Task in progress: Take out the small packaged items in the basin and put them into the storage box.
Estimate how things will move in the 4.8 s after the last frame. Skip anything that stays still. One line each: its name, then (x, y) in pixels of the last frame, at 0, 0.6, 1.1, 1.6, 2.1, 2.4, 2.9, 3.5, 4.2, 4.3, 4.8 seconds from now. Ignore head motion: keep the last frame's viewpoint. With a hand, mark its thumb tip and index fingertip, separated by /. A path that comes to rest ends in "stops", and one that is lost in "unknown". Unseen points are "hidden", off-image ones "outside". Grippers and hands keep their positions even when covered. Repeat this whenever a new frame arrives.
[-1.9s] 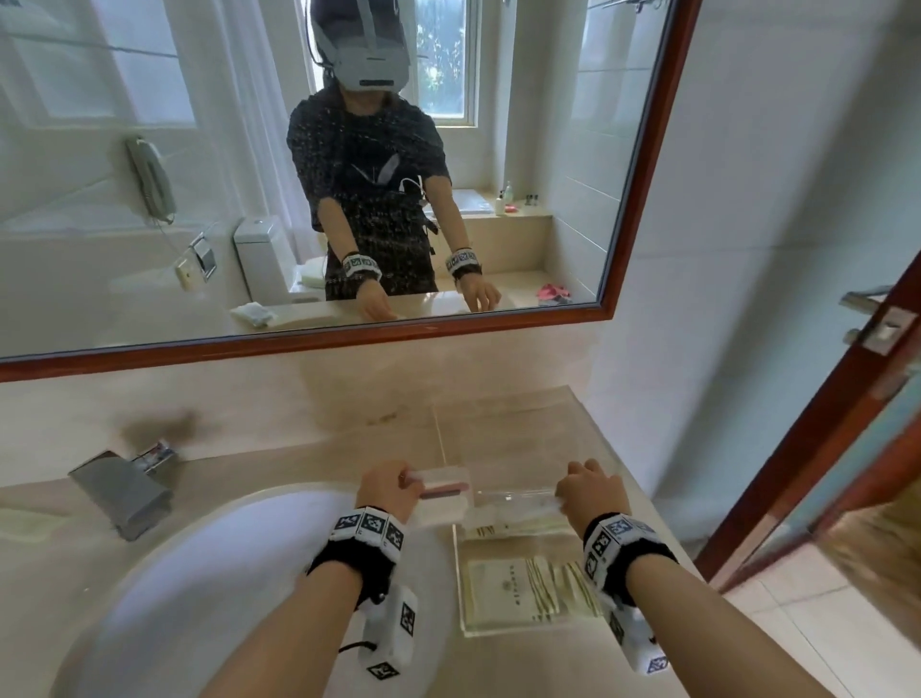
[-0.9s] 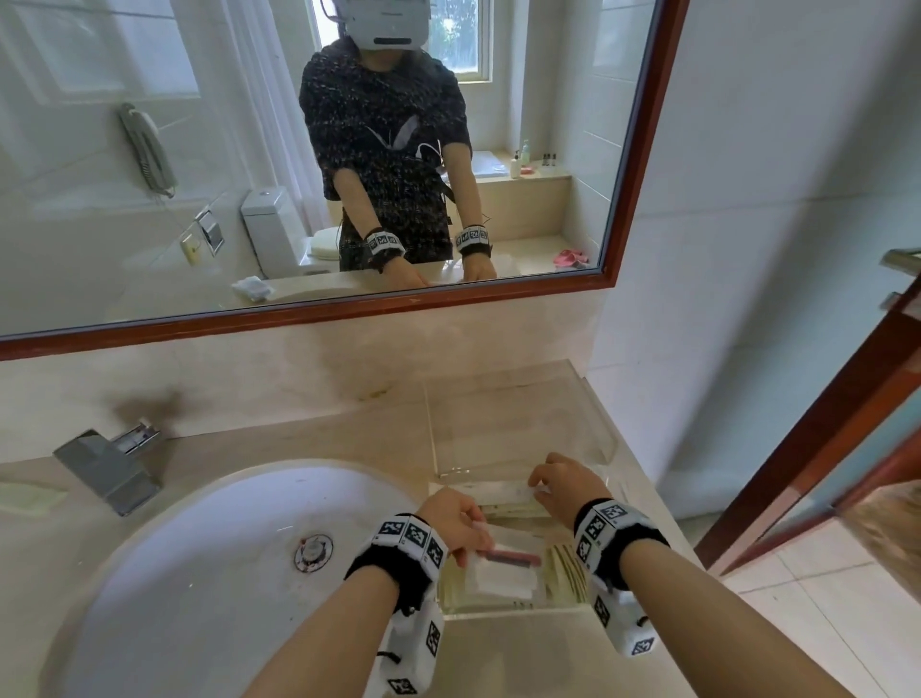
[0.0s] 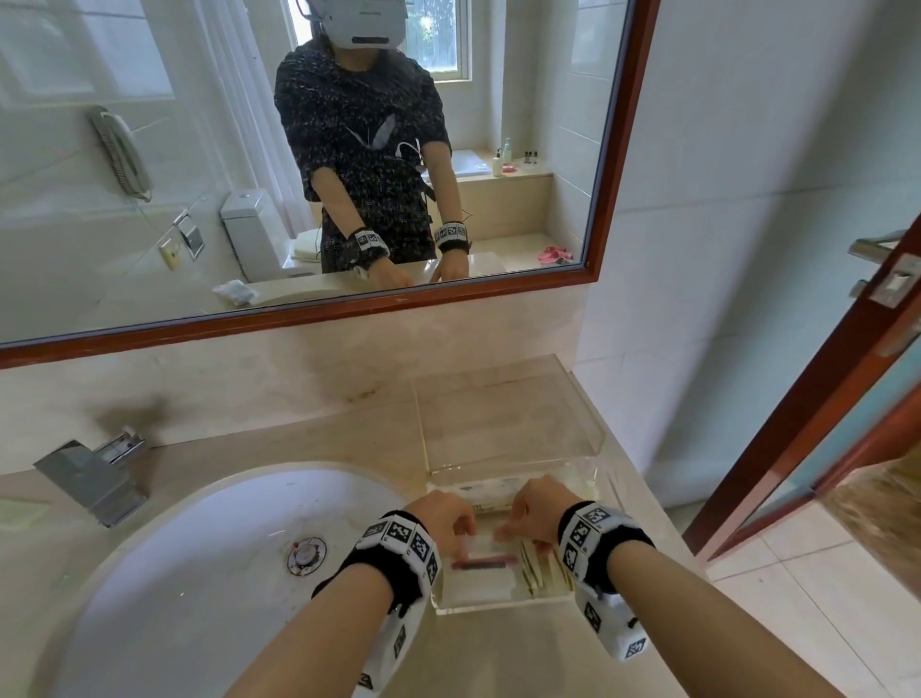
translucent packet with dark item: hidden hidden hidden hidden hidden hidden outside outside outside outside (256, 565)
left hand: (459, 544)/(470, 531) (485, 587)/(479, 525) (492, 583)/(478, 530) (437, 497)/(445, 477) (443, 502)/(451, 480) (380, 500)/(379, 457) (17, 693)/(13, 630) outside outside outside (238, 584)/(187, 584)
right hand: (495, 533)/(525, 533) (493, 542)/(504, 534) (507, 558)/(503, 540) (554, 472)/(548, 467) (554, 465)/(546, 461) (431, 452)/(421, 448) (116, 596)/(112, 603) outside (6, 677)/(34, 657) (7, 663)/(35, 643) (257, 579)/(275, 567)

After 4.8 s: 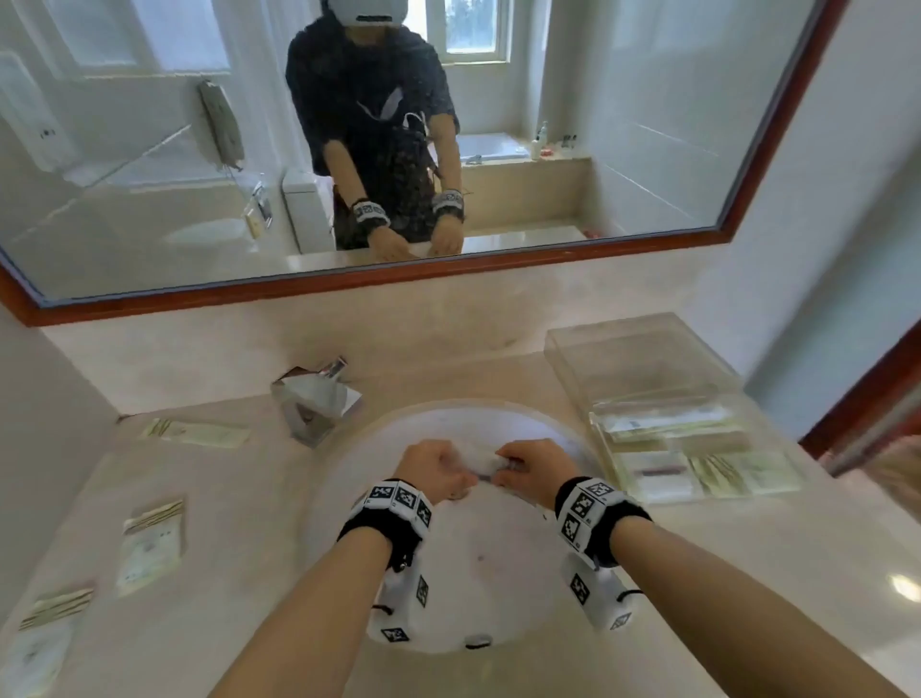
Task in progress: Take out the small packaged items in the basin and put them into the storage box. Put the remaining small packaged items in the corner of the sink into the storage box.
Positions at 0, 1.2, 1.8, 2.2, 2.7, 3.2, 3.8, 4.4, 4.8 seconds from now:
translucent packet with dark item: (482, 465) (690, 453) (724, 470) (696, 424) (644, 428) (650, 434) hidden hidden hidden
cream sachet with gold stripes: (40, 643) (40, 643) (40, 643) (40, 643) (40, 643) (40, 643) (40, 643) (40, 643) (60, 625)
left hand: (470, 479)/(445, 473) (661, 442)/(655, 442) (696, 469)/(694, 461) (666, 419)/(673, 413) (619, 419)/(620, 410) (627, 425)/(625, 425) (530, 428)/(537, 407) (140, 570)/(146, 538) (65, 611)/(56, 584)
right hand: (493, 473)/(497, 467) (708, 434)/(705, 434) (741, 454)/(735, 439) (716, 418)/(718, 411) (668, 418)/(662, 412) (669, 425)/(668, 417) (552, 415)/(547, 414) (218, 522)/(234, 518) (134, 543)/(164, 497)

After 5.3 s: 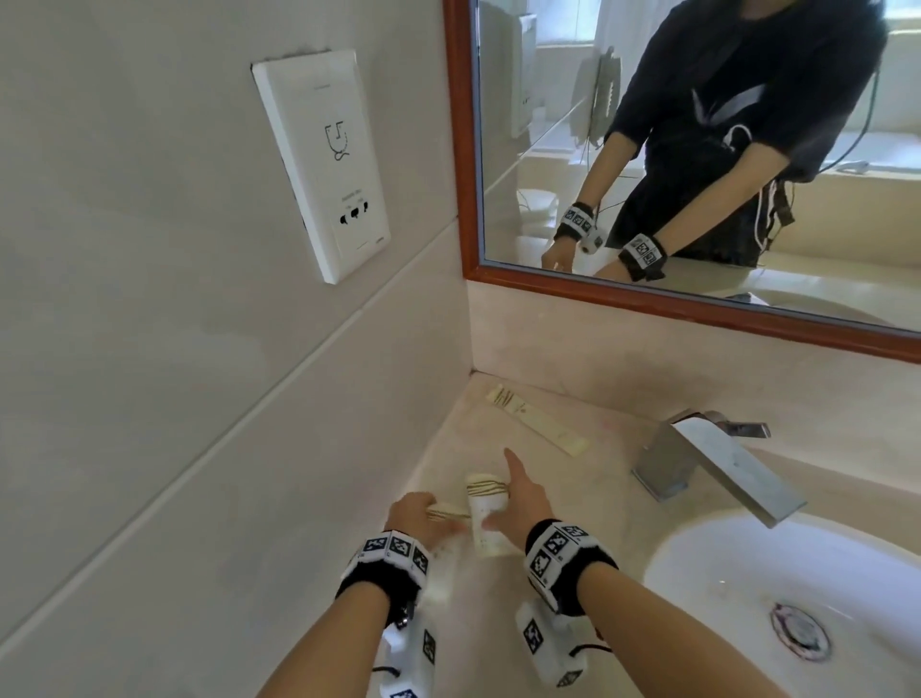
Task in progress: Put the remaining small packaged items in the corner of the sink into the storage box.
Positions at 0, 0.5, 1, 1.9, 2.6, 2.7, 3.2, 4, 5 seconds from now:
cream sachet with gold stripes: (443, 544) (610, 536) outside outside outside outside outside hidden hidden
cream sachet with gold stripes: (488, 512) (669, 495) outside outside outside outside outside hidden hidden
left hand: (460, 522)/(441, 525) (606, 487)/(592, 498) outside outside outside outside outside (587, 540)/(588, 509) (516, 459)/(511, 437)
right hand: (482, 519)/(507, 448) (646, 502)/(647, 496) outside outside outside outside outside (640, 547)/(642, 552) (576, 437)/(565, 438)

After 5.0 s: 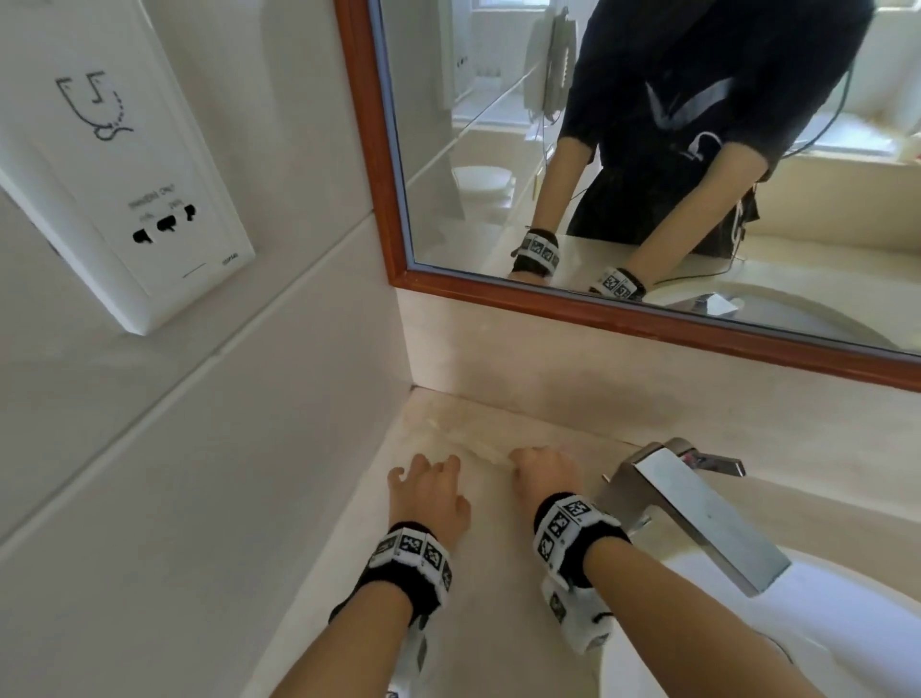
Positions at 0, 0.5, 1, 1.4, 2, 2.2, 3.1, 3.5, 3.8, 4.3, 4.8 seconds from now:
long narrow cream packet: (475, 442) (540, 552) outside outside outside outside outside outside outside outside outside
left hand: (459, 500)/(454, 471) (562, 571)/(532, 570) outside outside outside outside outside outside outside outside outside
right hand: (528, 467)/(517, 467) (585, 565)/(565, 550) outside outside outside outside outside outside outside outside outside

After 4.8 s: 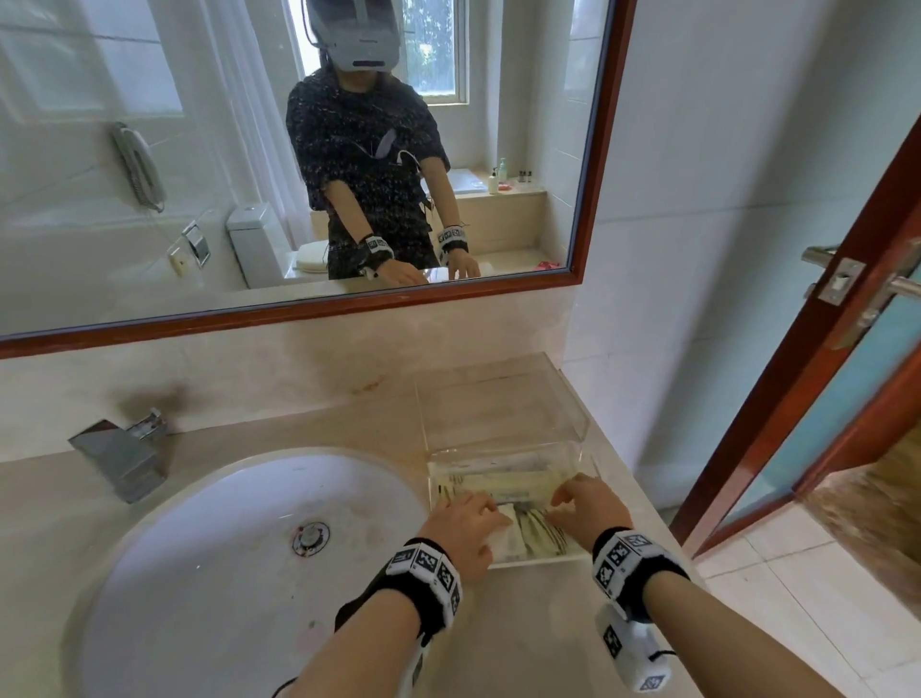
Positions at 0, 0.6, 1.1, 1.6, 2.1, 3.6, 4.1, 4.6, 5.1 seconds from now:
cream sachet with gold stripes: (502, 540) (510, 545) (456, 529) (448, 526) (449, 529) (459, 540) (452, 540) (480, 536) (488, 541)
left hand: (482, 538)/(505, 515) (510, 519)/(511, 524) (525, 527)/(515, 538) (515, 526)/(512, 535) (530, 539)/(532, 547) (537, 537)/(537, 552) (522, 530)/(538, 529) (461, 509)/(462, 484) (470, 524)/(463, 511)
right hand: (547, 506)/(553, 500) (551, 505)/(559, 497) (577, 506)/(591, 513) (564, 504)/(567, 488) (568, 508)/(566, 493) (576, 510)/(573, 498) (576, 508)/(570, 499) (527, 494)/(529, 502) (505, 504)/(526, 527)

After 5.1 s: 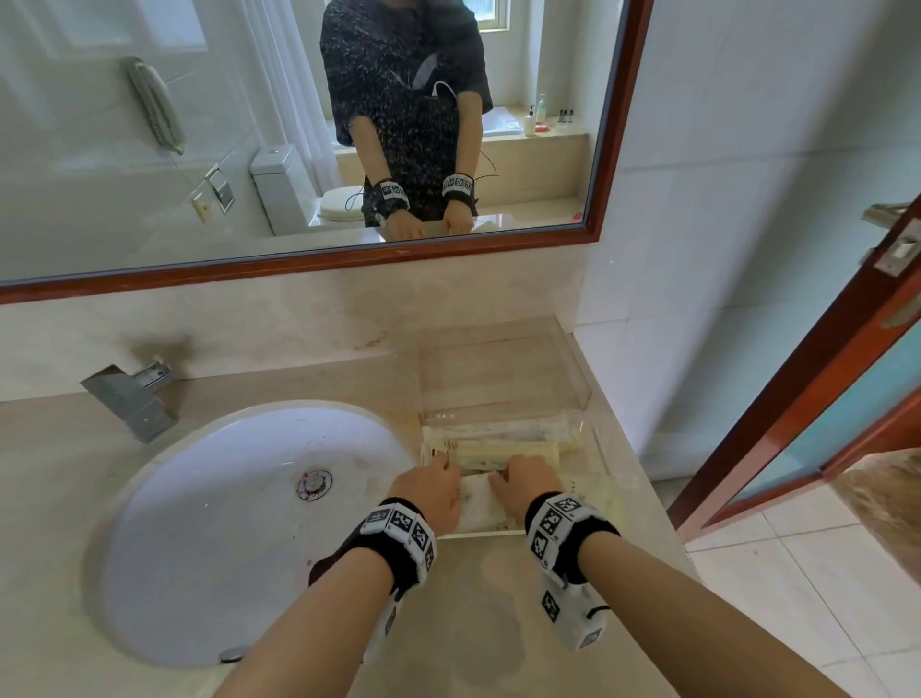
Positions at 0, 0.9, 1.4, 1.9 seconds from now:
left hand: (454, 488)/(451, 474) (452, 454)/(452, 454) (453, 462)/(456, 434) (451, 462)/(457, 437)
right hand: (492, 471)/(511, 495) (552, 446)/(566, 424) (553, 439)/(543, 437) (545, 439)/(551, 444)

